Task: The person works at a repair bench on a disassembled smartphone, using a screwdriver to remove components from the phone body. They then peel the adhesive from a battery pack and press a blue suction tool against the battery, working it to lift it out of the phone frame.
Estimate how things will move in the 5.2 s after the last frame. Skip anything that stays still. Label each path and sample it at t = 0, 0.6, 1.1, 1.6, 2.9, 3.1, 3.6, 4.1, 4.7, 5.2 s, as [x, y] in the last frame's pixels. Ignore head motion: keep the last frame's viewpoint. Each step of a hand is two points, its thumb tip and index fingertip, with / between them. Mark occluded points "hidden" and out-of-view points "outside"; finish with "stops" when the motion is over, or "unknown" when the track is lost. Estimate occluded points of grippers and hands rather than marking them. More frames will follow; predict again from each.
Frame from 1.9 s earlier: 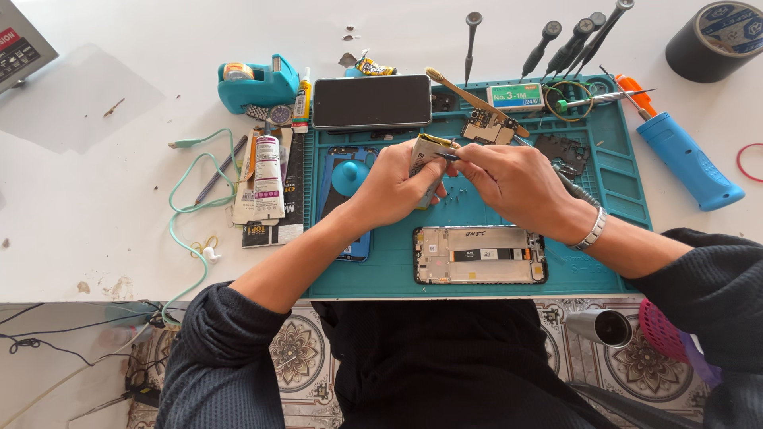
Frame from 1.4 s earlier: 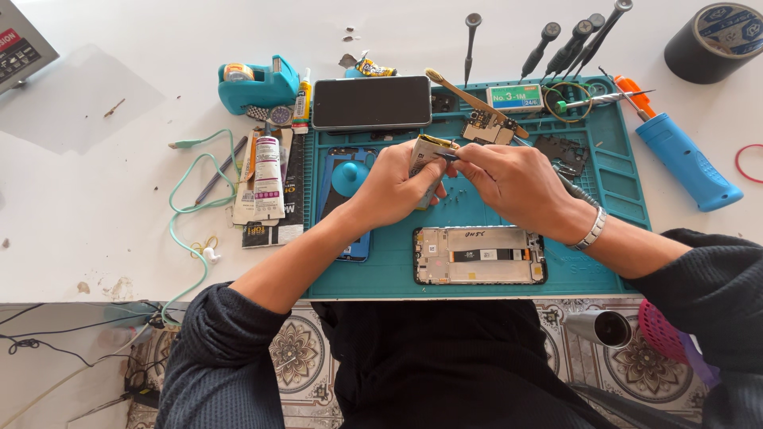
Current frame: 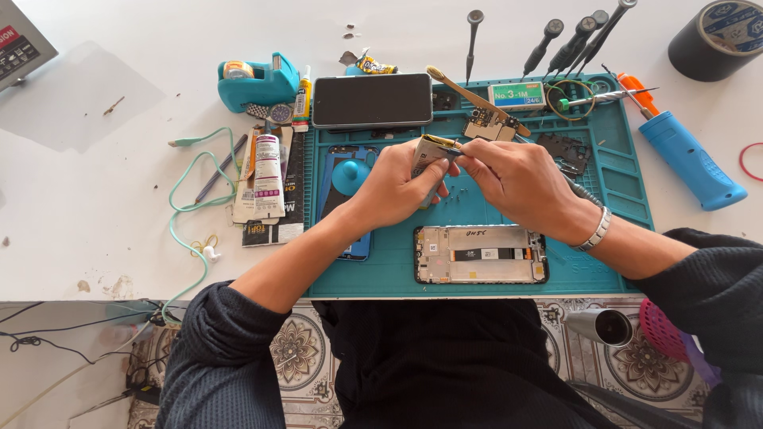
right hand: [464, 163]/[462, 155] [464, 163]/[462, 157] [464, 163]/[464, 158] [464, 164]/[463, 155] [463, 164]/[471, 170] stops

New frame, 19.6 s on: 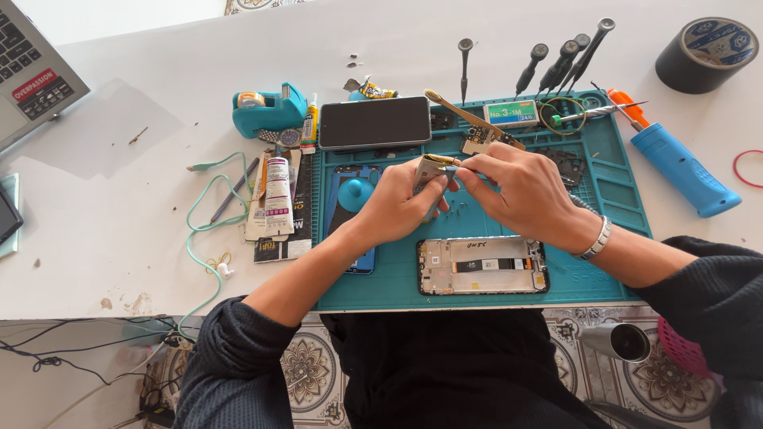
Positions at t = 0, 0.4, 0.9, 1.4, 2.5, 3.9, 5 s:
grey phone battery: [432, 176] [433, 177] [433, 177] [432, 177] [431, 177] [438, 194] [443, 192]
left hand: [445, 180]/[456, 178] [445, 179]/[459, 172] [443, 180]/[457, 170] [443, 179]/[456, 172] [443, 180]/[454, 174] [451, 201]/[456, 153] [457, 201]/[442, 132]

